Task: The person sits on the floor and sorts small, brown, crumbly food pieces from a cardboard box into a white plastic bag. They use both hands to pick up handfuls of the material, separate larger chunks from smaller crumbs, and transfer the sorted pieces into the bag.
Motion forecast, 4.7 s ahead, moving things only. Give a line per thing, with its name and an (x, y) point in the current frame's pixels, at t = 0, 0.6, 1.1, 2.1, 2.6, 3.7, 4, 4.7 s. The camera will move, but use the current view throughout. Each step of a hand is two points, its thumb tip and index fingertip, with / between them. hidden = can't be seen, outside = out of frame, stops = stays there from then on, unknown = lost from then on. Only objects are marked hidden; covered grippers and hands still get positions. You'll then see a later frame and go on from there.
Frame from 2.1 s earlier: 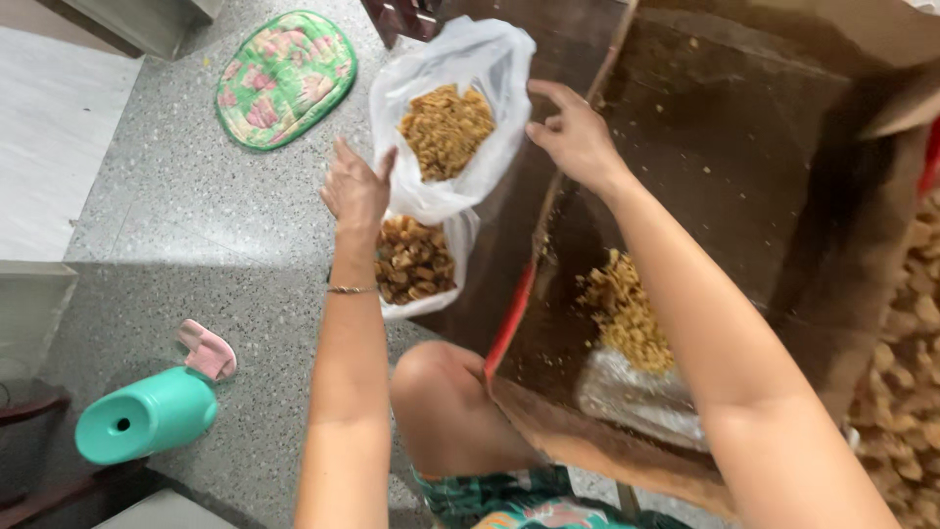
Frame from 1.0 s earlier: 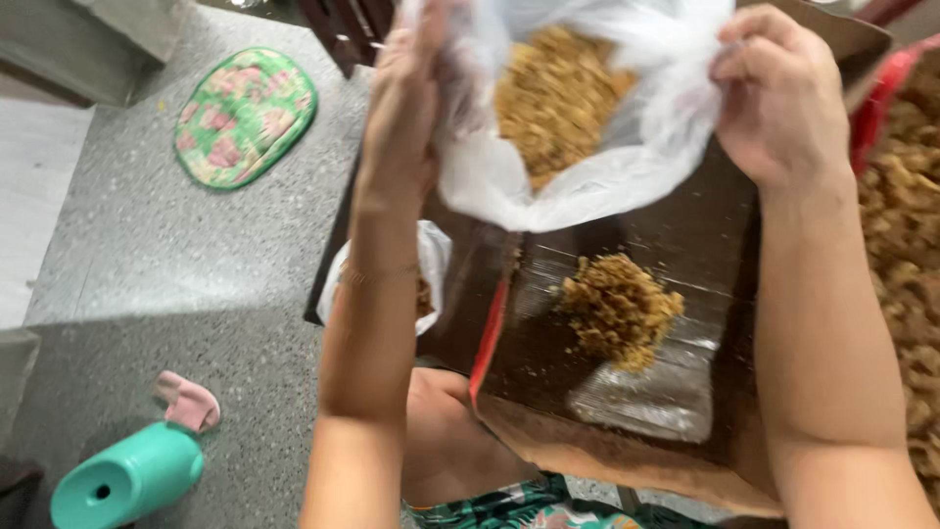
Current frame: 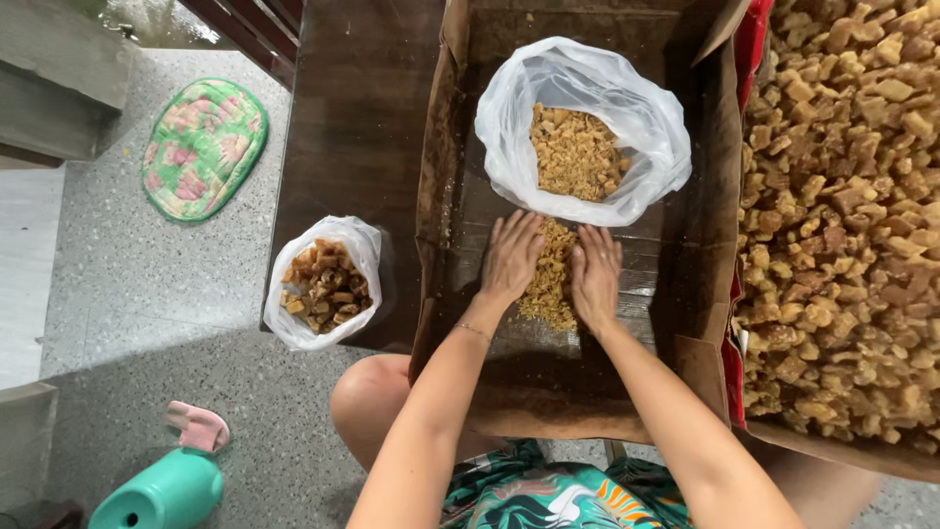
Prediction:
pile of golden-brown crumbs: (551, 275) (553, 290) (552, 294) (555, 303) (555, 303) (549, 283) (558, 283) (568, 276)
left hand: (539, 234)/(538, 214) (519, 243)/(527, 233) (541, 250)/(550, 241) (502, 85)/(520, 89) (499, 157)/(514, 153) (581, 320)/(594, 315) (527, 261)/(526, 242) (549, 241)/(563, 232)
right hand: (577, 244)/(581, 225) (597, 262)/(590, 247) (563, 255)/(555, 245) (611, 86)/(604, 85) (580, 244)/(576, 232) (632, 267)/(622, 257) (597, 278)/(595, 259) (586, 247)/(573, 238)

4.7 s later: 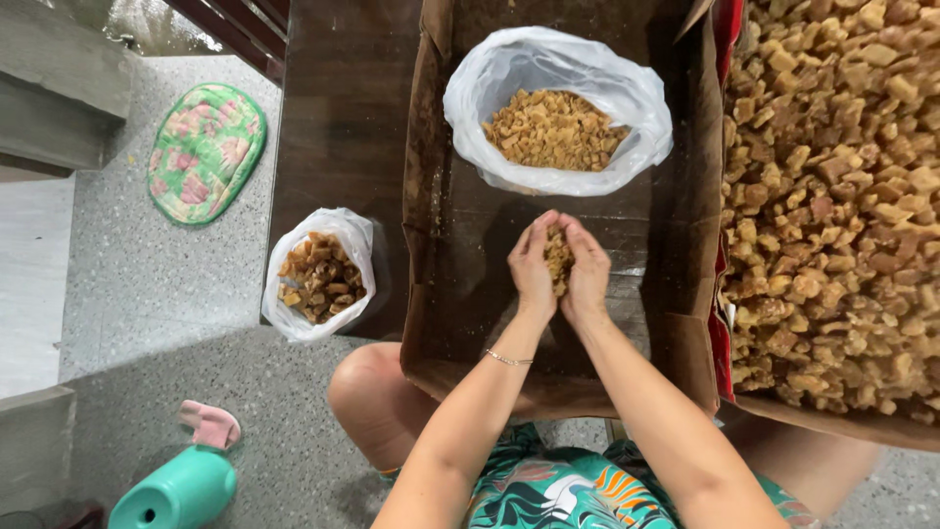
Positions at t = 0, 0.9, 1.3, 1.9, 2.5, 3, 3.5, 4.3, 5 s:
pile of golden-brown crumbs: (558, 257) (540, 262) (540, 262) (540, 262) (525, 293) (531, 304) (537, 277) (561, 281) (561, 281)
left hand: (537, 222)/(551, 212) (525, 80)/(525, 75) (493, 51)/(527, 51) (533, 102)/(543, 94) (476, 234)/(480, 217) (480, 238)/(478, 217) (483, 239)/(480, 222) stops
right hand: (574, 227)/(561, 219) (576, 88)/(575, 83) (536, 64)/(532, 57) (580, 159)/(574, 155) (535, 296)/(527, 284) (523, 322)/(524, 272) (537, 283)/(542, 277) (572, 71)/(573, 67) (581, 118)/(576, 101)

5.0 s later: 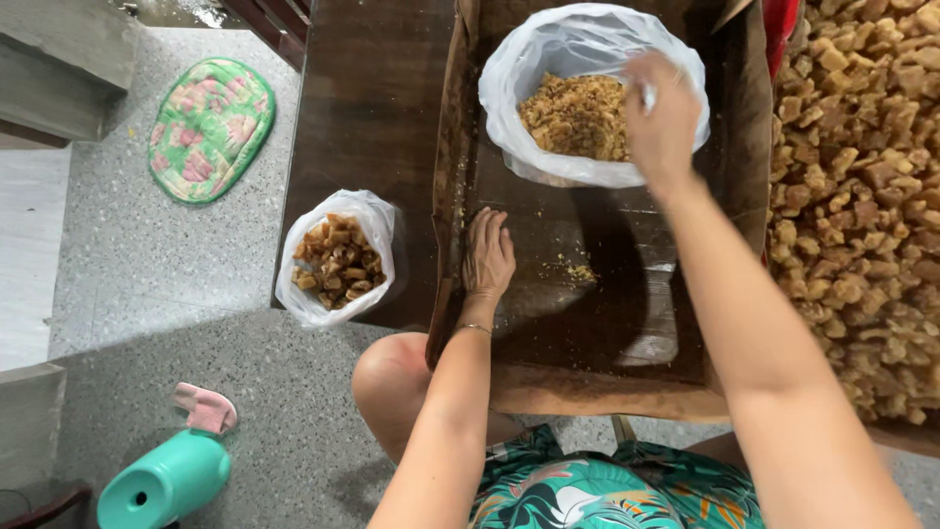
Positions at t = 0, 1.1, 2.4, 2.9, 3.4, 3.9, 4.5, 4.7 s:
right hand: (619, 105)/(615, 87) (578, 290)/(565, 274) (583, 286)/(584, 262) (605, 307)/(585, 282) (610, 288)/(597, 274) (637, 81)/(635, 68) (626, 266)/(620, 250) (591, 319)/(580, 305)

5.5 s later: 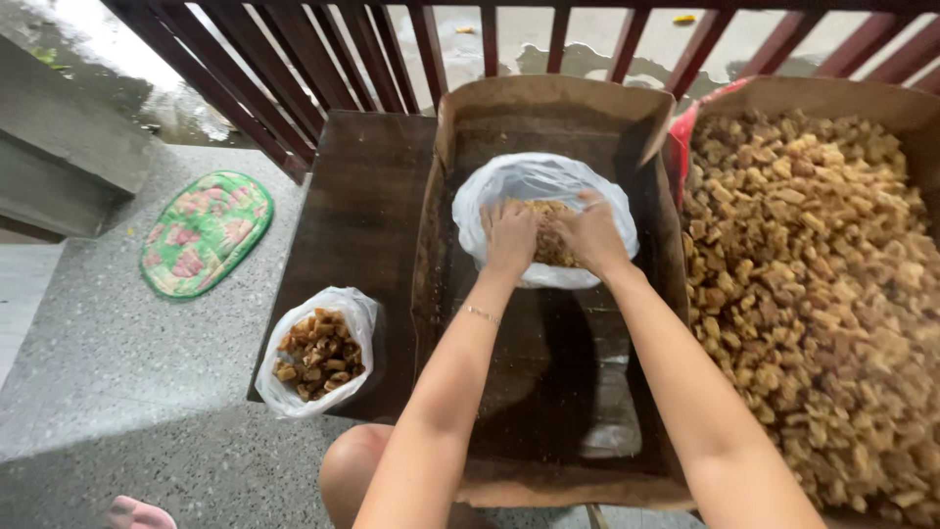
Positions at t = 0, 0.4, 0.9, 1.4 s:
white plastic bag of fine crumbs: (545, 220) (544, 208) (487, 138) (338, 195)
left hand: (536, 218)/(534, 214) (498, 219)/(493, 189) (402, 165)/(400, 106) (302, 245)/(279, 199)
right hand: (556, 220)/(558, 216) (593, 227)/(595, 202) (561, 120)/(554, 96) (398, 150)/(374, 130)

